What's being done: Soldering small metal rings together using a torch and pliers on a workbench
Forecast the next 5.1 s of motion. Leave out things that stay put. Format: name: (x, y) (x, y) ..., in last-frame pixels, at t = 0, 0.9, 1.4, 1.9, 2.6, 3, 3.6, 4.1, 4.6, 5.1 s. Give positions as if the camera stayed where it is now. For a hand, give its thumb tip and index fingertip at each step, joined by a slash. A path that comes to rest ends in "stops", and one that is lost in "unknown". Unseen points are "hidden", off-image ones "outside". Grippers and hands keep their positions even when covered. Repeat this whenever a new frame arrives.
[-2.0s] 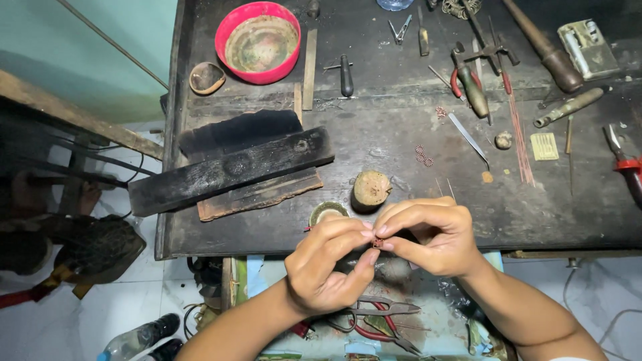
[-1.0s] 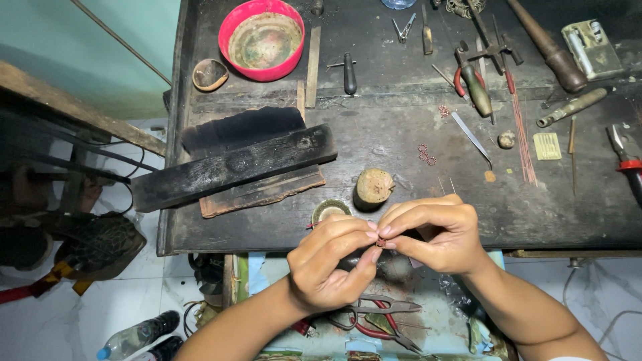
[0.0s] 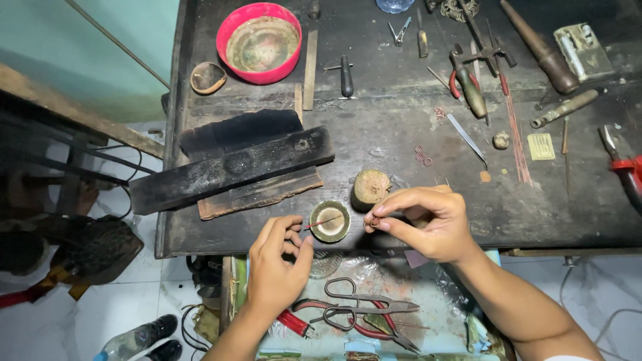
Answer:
small copper ring piece: (373, 222) (373, 217) (374, 226) (365, 225) (363, 227) (363, 230) (360, 236) stops
thin red-handled applicator stick: (321, 223) (314, 225) (300, 219) (307, 215) (310, 218) (303, 223) (312, 228) stops
left hand: (308, 238)/(304, 222) (303, 230)/(307, 226) (299, 227)/(302, 227) (301, 229)/(304, 229) (303, 230)/(306, 231) (303, 235)/(306, 235) (312, 243)/(314, 242) stops
right hand: (376, 221)/(377, 215) (369, 222)/(370, 215) (375, 230)/(377, 223) (374, 228)/(374, 225) (367, 228)/(369, 225) (363, 232)/(366, 226) (362, 239)/(365, 232) stops

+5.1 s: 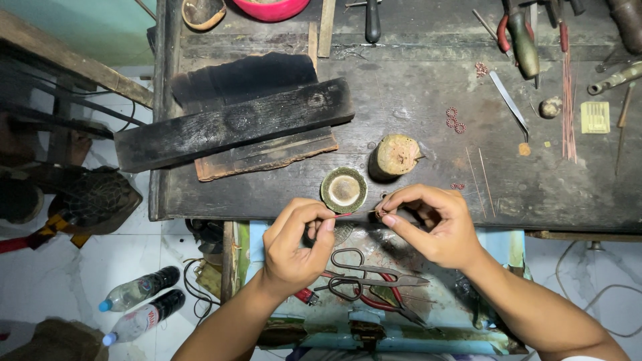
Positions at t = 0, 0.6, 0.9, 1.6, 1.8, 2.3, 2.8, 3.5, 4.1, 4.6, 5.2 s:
thin red-handled applicator stick: (346, 215) (350, 215) (350, 215) (332, 206) (331, 202) (333, 191) (334, 192) (338, 196) (345, 212) stops
left hand: (327, 215)/(331, 217) (329, 217)/(332, 218) (329, 216)/(332, 218) (314, 209)/(318, 208) (311, 205)/(314, 207) (307, 194)/(311, 196) (311, 196)/(316, 196) (315, 197)/(319, 199) (325, 214)/(329, 214) stops

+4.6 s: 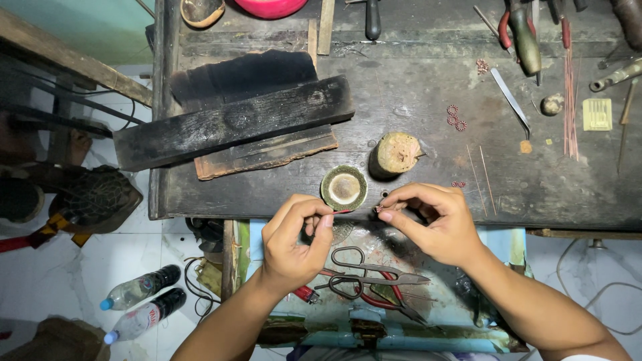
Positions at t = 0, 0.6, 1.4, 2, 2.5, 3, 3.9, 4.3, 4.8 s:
small copper ring piece: (379, 209) (379, 209) (380, 207) (379, 206) (382, 210) (396, 236) (301, 148) (264, 113) (286, 104)
thin red-handled applicator stick: (346, 211) (346, 211) (348, 211) (347, 211) (334, 192) stops
left hand: (326, 213)/(330, 212) (326, 212)/(330, 212) (327, 213)/(331, 212) (327, 212)/(331, 212) (312, 197)/(315, 196) (372, 252)/(373, 229) (383, 233)/(381, 220) (268, 113)/(263, 107) (288, 106)/(285, 103)
right hand: (381, 213)/(384, 207) (381, 213)/(384, 207) (382, 211)/(385, 205) (382, 211)/(385, 205) (385, 213)/(390, 209) (420, 254)/(406, 237) (410, 245)/(414, 241) (409, 238)/(417, 230) (400, 239)/(414, 220)

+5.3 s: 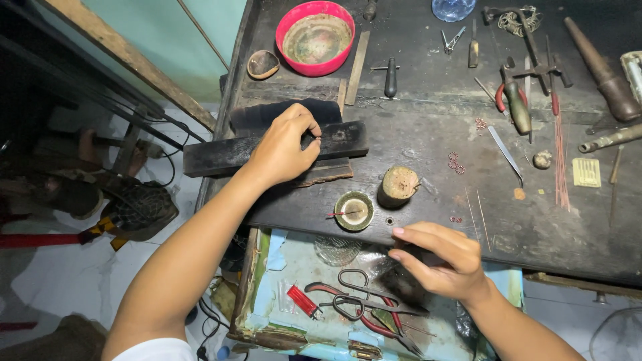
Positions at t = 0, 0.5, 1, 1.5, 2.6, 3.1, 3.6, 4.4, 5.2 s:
light blue tool drawer: (375, 303) (375, 303) (375, 303) (375, 303) (375, 303) (375, 303) (368, 281) (369, 259) (376, 263)
left hand: (317, 141)/(316, 138) (317, 142)/(317, 139) (316, 141)/(315, 135) (317, 144)/(317, 136) (304, 166)/(308, 160) unknown
right hand: (391, 252)/(399, 234) (390, 254)/(398, 232) (385, 258)/(387, 237) (377, 262)/(376, 241) (370, 271)/(370, 265) (342, 302)/(336, 290) (328, 297)/(333, 289) (309, 284)/(311, 282) (319, 277)/(321, 281)

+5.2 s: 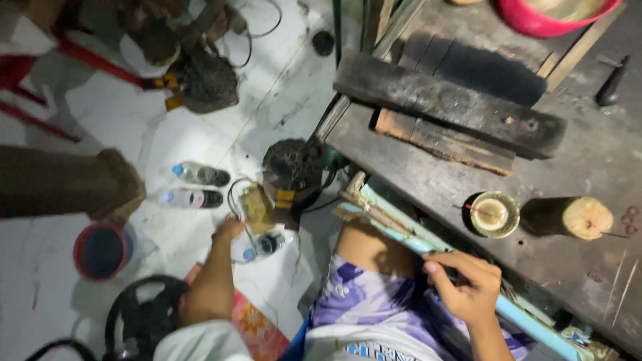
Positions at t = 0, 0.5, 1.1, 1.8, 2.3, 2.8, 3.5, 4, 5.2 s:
plastic bottle of green liquid: (267, 245) (267, 245) (267, 245) (267, 245) (267, 245) (267, 245) (270, 248) (299, 241) (282, 227)
blue bottle cap: (250, 255) hidden hidden hidden hidden hidden hidden (284, 232) (331, 186)
left hand: (256, 217)/(239, 221) (318, 166)/(324, 147) (325, 149)/(308, 150) (307, 161)/(313, 159) (304, 146)/(313, 163) (372, 171)/(404, 157) (272, 255)/(262, 249) (318, 248)/(308, 227) (298, 242)/(303, 207)
right hand: (429, 260)/(427, 264) (436, 260)/(434, 261) (532, 303)/(523, 301) (530, 308)/(524, 305) (529, 306)/(523, 304) (510, 301)/(506, 298) (506, 301)/(502, 299) (314, 286)/(332, 226) (367, 192)/(336, 192)

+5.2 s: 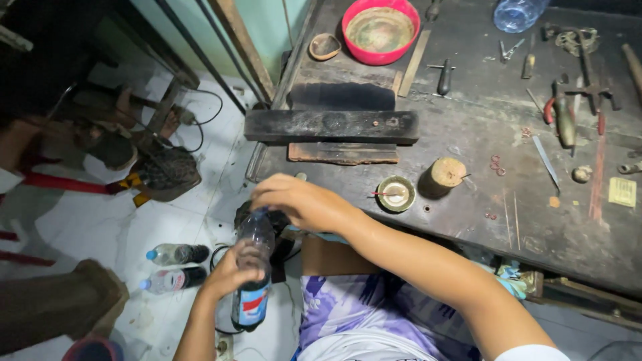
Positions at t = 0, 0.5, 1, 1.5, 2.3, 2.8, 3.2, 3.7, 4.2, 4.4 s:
plastic bottle of green liquid: (253, 273) (241, 246) (236, 233) (232, 228) (227, 227) stops
blue bottle cap: (261, 212) (306, 237) stops
left hand: (262, 276)/(261, 245) (255, 256)/(235, 240) (245, 248)/(227, 231) (240, 243)/(223, 226) (239, 241)/(221, 223) stops
right hand: (281, 203)/(253, 210) (301, 244)/(296, 233) stops

